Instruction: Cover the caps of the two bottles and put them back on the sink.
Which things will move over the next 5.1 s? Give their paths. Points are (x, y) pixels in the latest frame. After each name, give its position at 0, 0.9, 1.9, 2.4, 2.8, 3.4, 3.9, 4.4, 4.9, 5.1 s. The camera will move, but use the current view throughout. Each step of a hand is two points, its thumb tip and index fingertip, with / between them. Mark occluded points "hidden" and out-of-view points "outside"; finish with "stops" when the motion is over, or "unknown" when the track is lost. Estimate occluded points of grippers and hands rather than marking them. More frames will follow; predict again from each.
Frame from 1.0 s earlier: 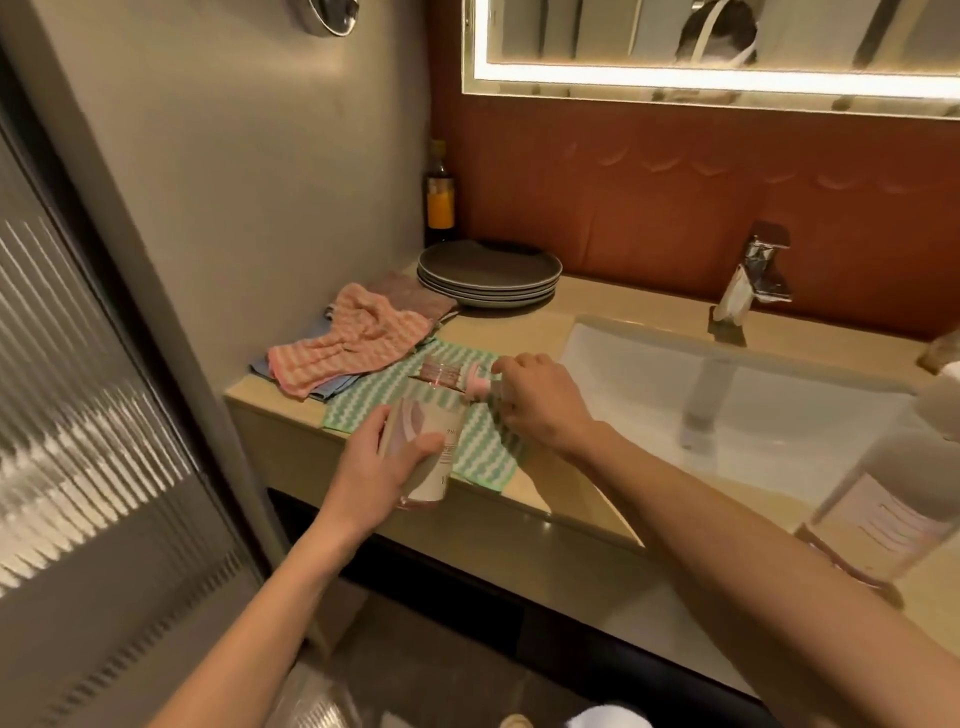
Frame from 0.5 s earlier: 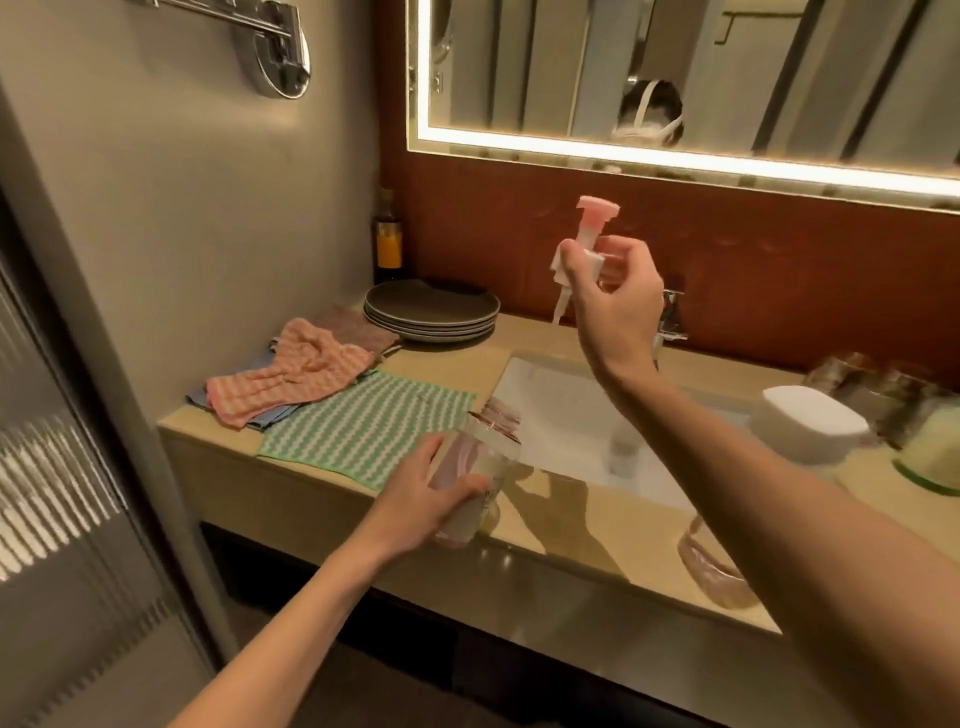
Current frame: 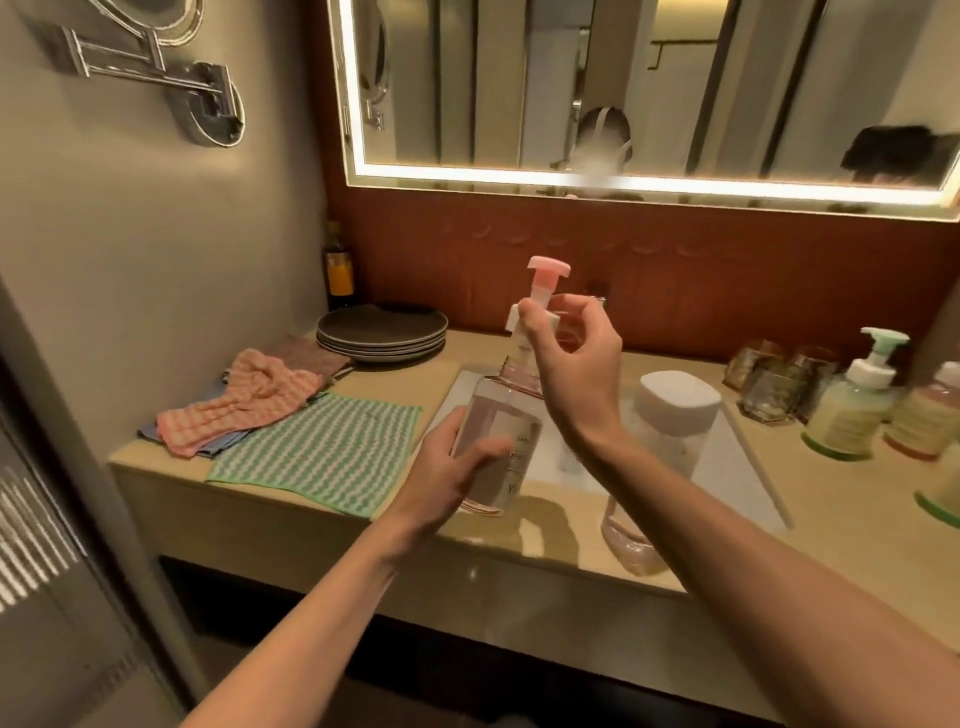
clear soap bottle with cream label: (501, 440) (539, 465) (510, 464) (515, 466) (518, 455) (519, 465) (514, 482) (516, 441) (550, 463) (561, 473)
pink and white pump cap: (538, 300) (590, 346) (559, 354) (562, 342) (563, 341) (564, 354) (554, 369) (522, 339) (545, 363) (535, 376)
left hand: (510, 435)/(509, 409) (557, 445)/(557, 431) (544, 447)/(526, 426) (529, 422)/(563, 462) (532, 416)/(566, 450) (543, 438)/(563, 457) (544, 484)/(548, 477) (543, 426)/(520, 410) (577, 435)/(556, 421) (596, 457)/(563, 434)
right hand: (525, 302)/(542, 303) (550, 330)/(526, 346) (498, 369)/(500, 371) (513, 366)/(503, 371) (515, 363)/(509, 371) (511, 381)/(514, 386) (502, 399)/(501, 402) (517, 344)/(557, 311) (627, 418)/(666, 361) (645, 445)/(697, 352)

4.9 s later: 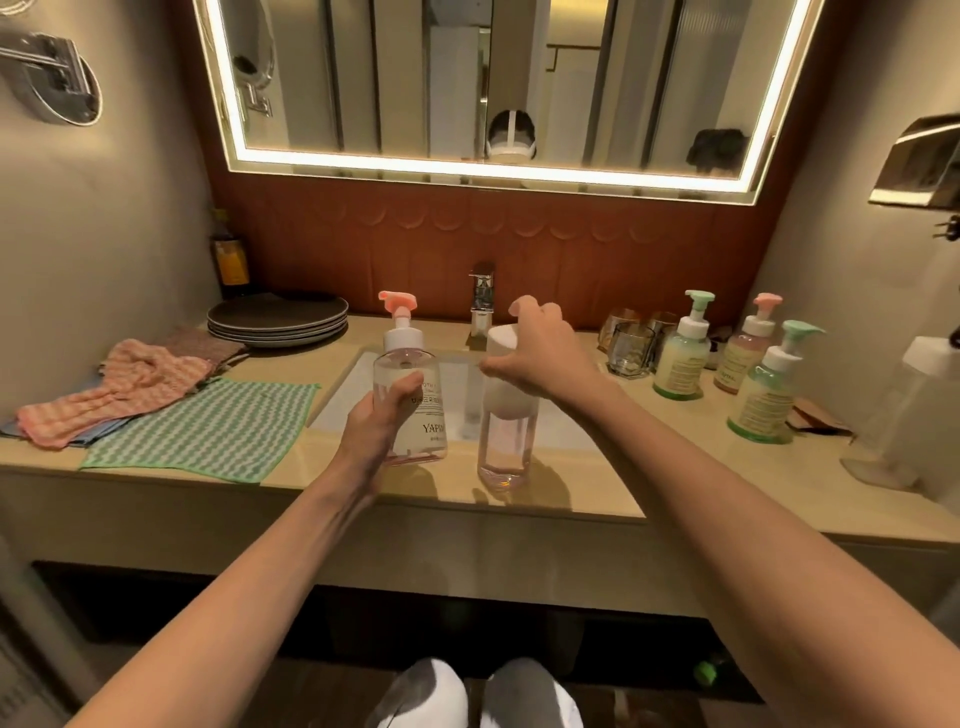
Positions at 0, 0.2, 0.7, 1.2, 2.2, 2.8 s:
clear soap bottle with cream label: (411, 405) (423, 415) (395, 413) (372, 314) (374, 273) (382, 296)
pink and white pump cap: (401, 320) (394, 333) (382, 341) (348, 262) (363, 244) (378, 277)
tall clear bottle with white square cap: (509, 413) (508, 410) (478, 383) (435, 306) (416, 269) (416, 282)
left hand: (425, 375)/(421, 373) (445, 394)/(428, 384) (411, 395)/(391, 383) (377, 283)/(370, 298) (382, 262)/(371, 255) (388, 295)/(381, 281)
right hand: (478, 365)/(511, 317) (491, 384)/(535, 307) (446, 349)/(472, 341) (401, 261)/(437, 267) (396, 234)/(423, 236) (393, 251)/(421, 254)

